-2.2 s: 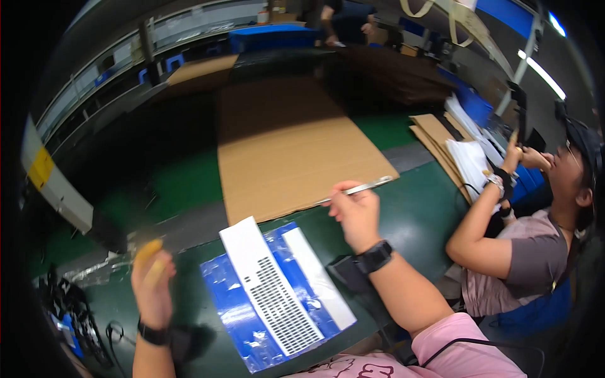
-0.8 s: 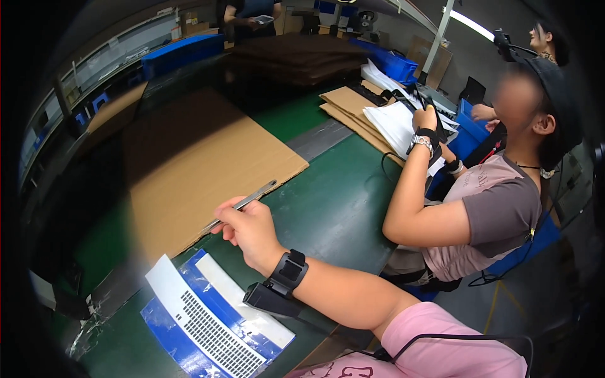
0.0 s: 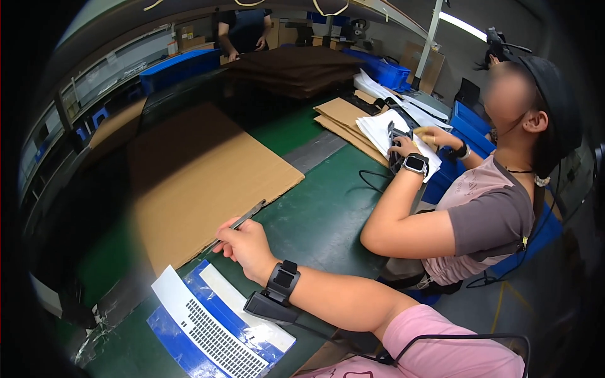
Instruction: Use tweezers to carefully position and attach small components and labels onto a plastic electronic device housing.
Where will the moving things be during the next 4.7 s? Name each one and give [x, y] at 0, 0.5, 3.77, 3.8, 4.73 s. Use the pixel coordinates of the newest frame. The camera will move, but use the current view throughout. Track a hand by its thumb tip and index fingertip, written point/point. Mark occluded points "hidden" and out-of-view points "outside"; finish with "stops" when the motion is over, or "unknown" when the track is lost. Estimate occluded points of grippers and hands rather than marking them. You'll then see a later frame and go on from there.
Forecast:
metal tweezers: [236, 224] [237, 225] [238, 227] [234, 230] [227, 245]
left hand: outside outside [116, 344]/[123, 340] [117, 342]/[124, 338] [136, 351]/[142, 350]
right hand: [218, 230]/[219, 231] [218, 231]/[218, 232] [216, 245]/[216, 244] [221, 245]/[221, 243] [212, 260]/[213, 255]

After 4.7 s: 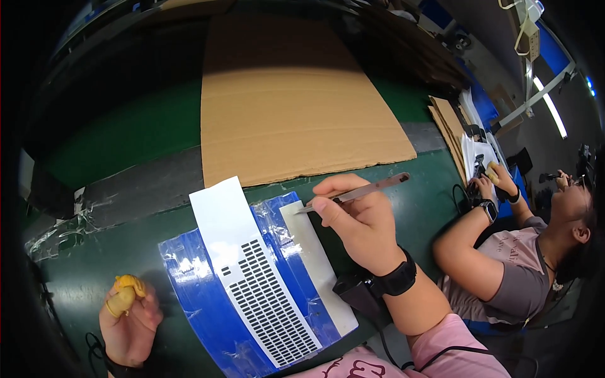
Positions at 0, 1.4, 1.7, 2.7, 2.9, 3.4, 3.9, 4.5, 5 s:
metal tweezers: [354, 194] hidden hidden hidden [369, 269] [320, 207] [313, 209] stops
left hand: [124, 287]/[134, 287] [115, 285]/[129, 278] [119, 285]/[130, 279] [118, 285]/[131, 281] [119, 290]/[128, 281] [133, 301]/[147, 297] [135, 321]/[147, 321] [133, 311]/[145, 312] unknown
right hand: [320, 202]/[320, 195] [446, 231]/[427, 271] [420, 225]/[392, 272] [420, 213]/[347, 263] [422, 199]/[324, 266] [294, 210]/[282, 206] [289, 207]/[271, 197] [285, 216]/[282, 196] [286, 215]/[283, 197]

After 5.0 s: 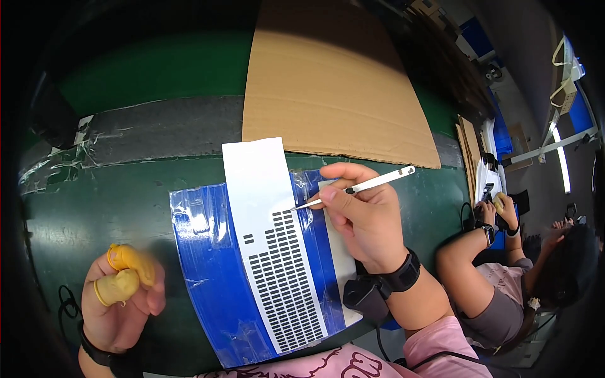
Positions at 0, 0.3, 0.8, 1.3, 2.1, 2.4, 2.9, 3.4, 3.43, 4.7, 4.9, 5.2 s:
metal tweezers: [355, 188] [355, 189] [354, 177] [351, 176] [343, 164] [343, 160] [349, 159] [355, 167] [357, 165] [371, 165] stops
small black adhesive pad: [286, 212] [286, 212] [290, 198] [287, 199] hidden hidden hidden hidden hidden [334, 164] hidden hidden
right hand: [326, 190]/[326, 171] [325, 192]/[323, 173] [341, 173]/[331, 163] [338, 168]/[329, 169] [333, 157]/[327, 158] [328, 157]/[323, 159] [330, 155]/[321, 158] [341, 160]/[335, 166] [341, 159]/[335, 164] [384, 153]/[366, 149] stops

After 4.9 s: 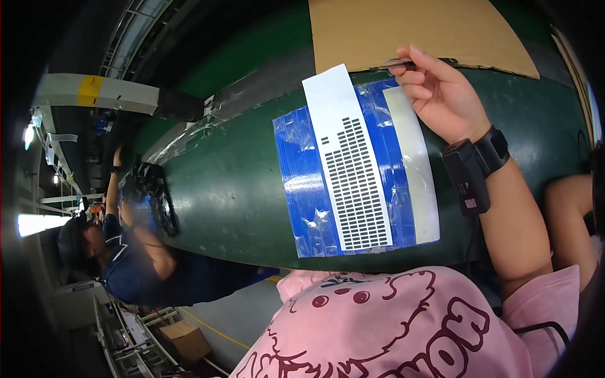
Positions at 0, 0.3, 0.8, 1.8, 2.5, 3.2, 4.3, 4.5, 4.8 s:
metal tweezers: [412, 64] [412, 66] [412, 63] [413, 70] [412, 70] [409, 75] [416, 119] [418, 130] [432, 83]
left hand: [104, 326]/[101, 313] [102, 336]/[97, 323] [93, 342]/[86, 331] [209, 154]/[193, 140] [275, 107]/[276, 93] [271, 111]/[272, 97] [278, 112]/[278, 99] [292, 117]/[292, 105] [302, 115]/[302, 101]
right hand: [420, 49]/[402, 51] [417, 51]/[403, 53] [416, 51]/[406, 52] [401, 63]/[393, 69] [392, 68]/[388, 74] [375, 82]/[375, 82] [372, 142]/[362, 111] [387, 118]/[386, 98] [411, 80]/[408, 72]

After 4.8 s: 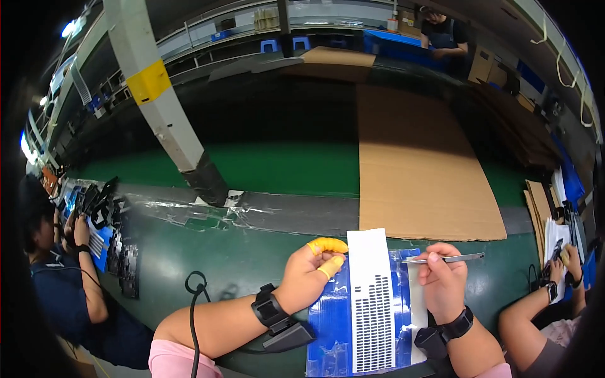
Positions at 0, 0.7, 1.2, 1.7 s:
metal tweezers: [446, 259] [432, 255] stops
small black adhesive pad: [404, 262] [390, 268] stops
left hand: [342, 261]/[345, 249] [327, 259]/[329, 245] [325, 256]/[322, 231] [322, 255]/[318, 231]
right hand: [434, 256]/[431, 249] [423, 254]/[417, 251] stops

